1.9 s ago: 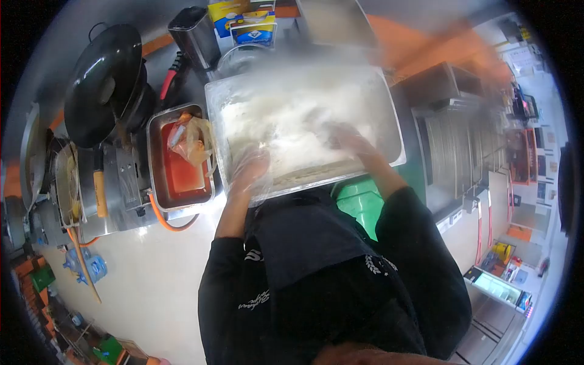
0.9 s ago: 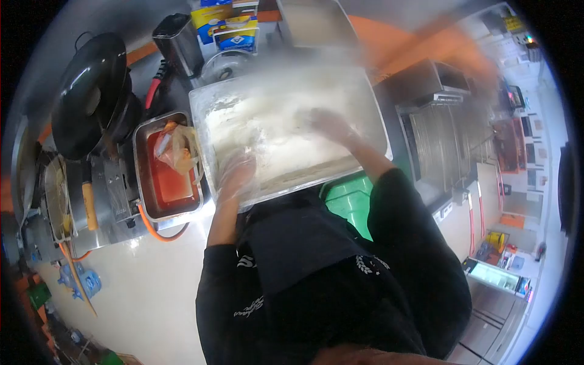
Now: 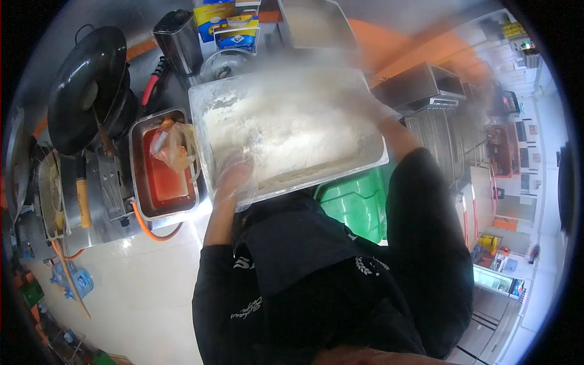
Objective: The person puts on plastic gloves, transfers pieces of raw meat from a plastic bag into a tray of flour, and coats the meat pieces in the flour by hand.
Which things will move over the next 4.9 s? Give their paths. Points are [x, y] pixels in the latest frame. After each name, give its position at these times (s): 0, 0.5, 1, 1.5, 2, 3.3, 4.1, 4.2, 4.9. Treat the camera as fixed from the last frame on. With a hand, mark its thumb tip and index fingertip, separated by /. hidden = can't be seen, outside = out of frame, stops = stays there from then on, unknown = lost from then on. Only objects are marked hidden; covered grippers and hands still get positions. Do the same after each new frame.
left hand: [250, 160]/[243, 165] [248, 158]/[243, 162] [243, 163]/[243, 165] [250, 160]/[245, 161] [247, 158]/[242, 160] [240, 147]/[233, 143] [236, 157]/[236, 146] [236, 159]/[235, 149] [238, 160]/[235, 152]
right hand: [339, 104]/[339, 99] [344, 100]/[345, 98] [341, 91]/[342, 88] [348, 92]/[350, 88] [354, 62]/[359, 59] [318, 47]/[324, 45] [329, 24]/[330, 22] stops

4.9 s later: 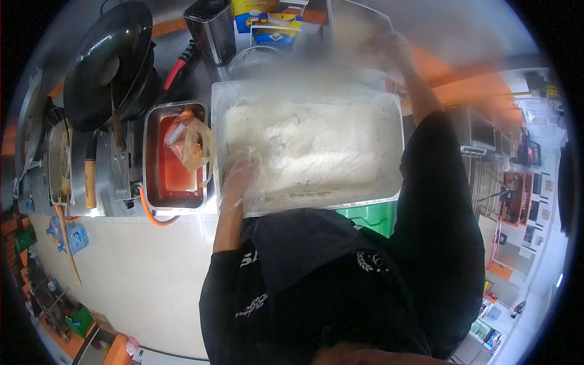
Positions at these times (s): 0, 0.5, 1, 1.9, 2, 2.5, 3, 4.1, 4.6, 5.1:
raw meat piece: [372, 47] [374, 46] [393, 99] [297, 152] stops
left hand: [253, 168]/[252, 159] [253, 163]/[248, 155] [263, 144]/[258, 137] [256, 156]/[253, 148] [261, 154]/[257, 154] [274, 154]/[267, 158] [257, 143]/[256, 136] [261, 156]/[255, 152] [262, 154]/[255, 150] [258, 157]/[251, 158]
right hand: [378, 42]/[382, 43] [384, 35]/[388, 37] [367, 87]/[361, 87] [306, 149]/[305, 154] [306, 151]/[307, 155] [278, 158]/[279, 145] [321, 130]/[322, 118] [391, 115]/[393, 110] [387, 48]/[383, 45] [360, 61]/[366, 62]

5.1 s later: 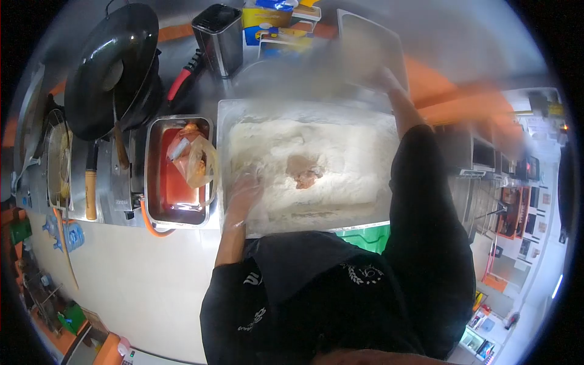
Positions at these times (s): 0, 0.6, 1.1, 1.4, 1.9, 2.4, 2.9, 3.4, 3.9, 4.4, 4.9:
raw meat piece: hidden hidden [387, 74] [385, 67] [382, 85] [274, 188] [269, 193] stops
left hand: [262, 177]/[255, 177] [254, 183]/[255, 174] [262, 178]/[255, 178] [262, 178]/[255, 175] [249, 167]/[246, 164] [276, 156]/[275, 141] [276, 146]/[265, 129] [260, 138]/[262, 121] [299, 160]/[291, 132] [295, 160]/[288, 133] [285, 167]/[265, 139]
right hand: [368, 80]/[373, 81] [366, 75]/[367, 73] [392, 59]/[388, 63] [388, 59]/[387, 58] [371, 82]/[365, 74] [284, 190]/[284, 180] [330, 181]/[330, 174] [314, 153]/[316, 141] [317, 150]/[309, 141] [303, 147]/[301, 128] [371, 130]/[371, 120]

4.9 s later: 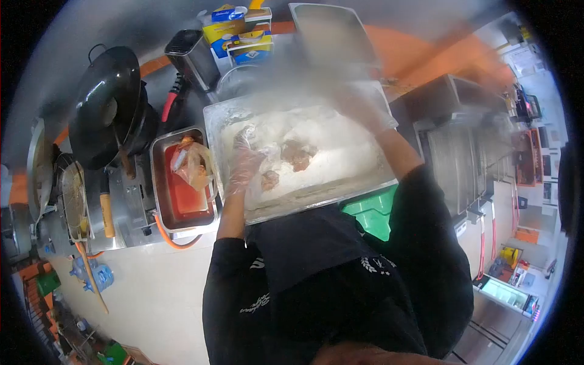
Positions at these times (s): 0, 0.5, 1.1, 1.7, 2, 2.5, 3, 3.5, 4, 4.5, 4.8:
raw meat piece: hidden hidden hidden hidden hidden hidden hidden [340, 46] [345, 41] [289, 100] [254, 144]
left hand: [273, 150]/[250, 130] [267, 144]/[253, 129] [258, 173]/[255, 158] [257, 169]/[251, 154] [257, 171]/[248, 160] [252, 174]/[246, 162] [254, 176]/[245, 162] [256, 172]/[246, 157] [255, 171]/[251, 159] [241, 161]/[236, 154] [253, 142]/[247, 130]
right hand: [343, 96]/[341, 87] [367, 106]/[362, 99] [364, 117]/[357, 107] [368, 89]/[367, 86] [350, 33]/[352, 31] [330, 48]/[332, 47] [332, 50]/[335, 47] [336, 34]/[341, 31] [343, 22]/[344, 25] [292, 79]/[279, 74] [275, 141]/[275, 132]

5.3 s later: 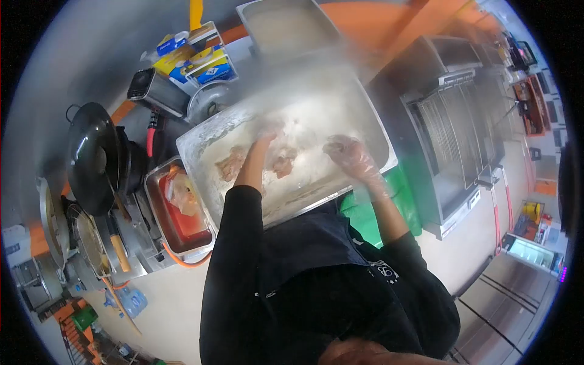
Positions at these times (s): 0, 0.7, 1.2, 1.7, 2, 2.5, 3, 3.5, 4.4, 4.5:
left hand: [281, 132]/[280, 127] [316, 127]/[318, 112] [305, 136]/[305, 119] [228, 172]/[221, 159] [223, 189]/[219, 176] [231, 192]/[226, 177] [233, 192]/[225, 178] [239, 191]/[227, 188] [238, 191]/[226, 182] [239, 192]/[226, 182]
right hand: [330, 151]/[333, 140] [332, 133]/[334, 121] [327, 129]/[328, 118] [324, 114]/[321, 108] [349, 104]/[341, 104] [342, 85]/[339, 84] [288, 30]/[285, 24] [298, 46]/[301, 41] [285, 34]/[296, 29] [290, 35]/[298, 28]

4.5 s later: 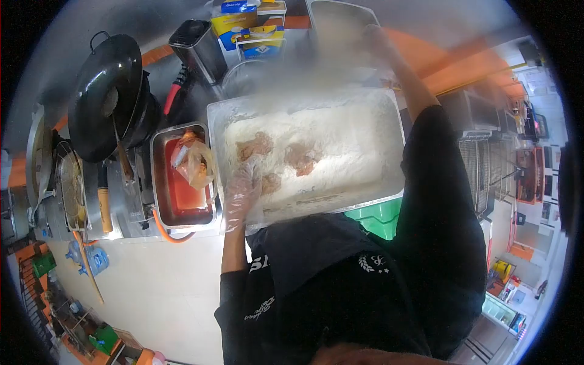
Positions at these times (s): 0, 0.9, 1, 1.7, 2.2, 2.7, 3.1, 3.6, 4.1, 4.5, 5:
raw meat piece: [351, 46] [325, 109] [293, 128] [289, 140] [289, 140] [289, 140] [289, 140] [289, 140] [289, 140] hidden hidden
left hand: [259, 179]/[248, 165] [257, 177]/[255, 160] [257, 177]/[257, 159] [258, 176]/[259, 159] [262, 176]/[261, 160] [258, 180]/[257, 167] [255, 180]/[254, 167] [256, 177]/[256, 162] [244, 175]/[242, 171] [255, 179]/[250, 179] [273, 193]/[264, 193]
right hand: [353, 46]/[362, 42] [306, 122]/[310, 108] [292, 137]/[300, 126] [324, 130]/[328, 116] [339, 137]/[335, 131] [339, 116]/[343, 112] [364, 167]/[363, 159] [336, 184]/[332, 183] [297, 203]/[293, 200] [288, 204]/[284, 195] [275, 207]/[277, 206]

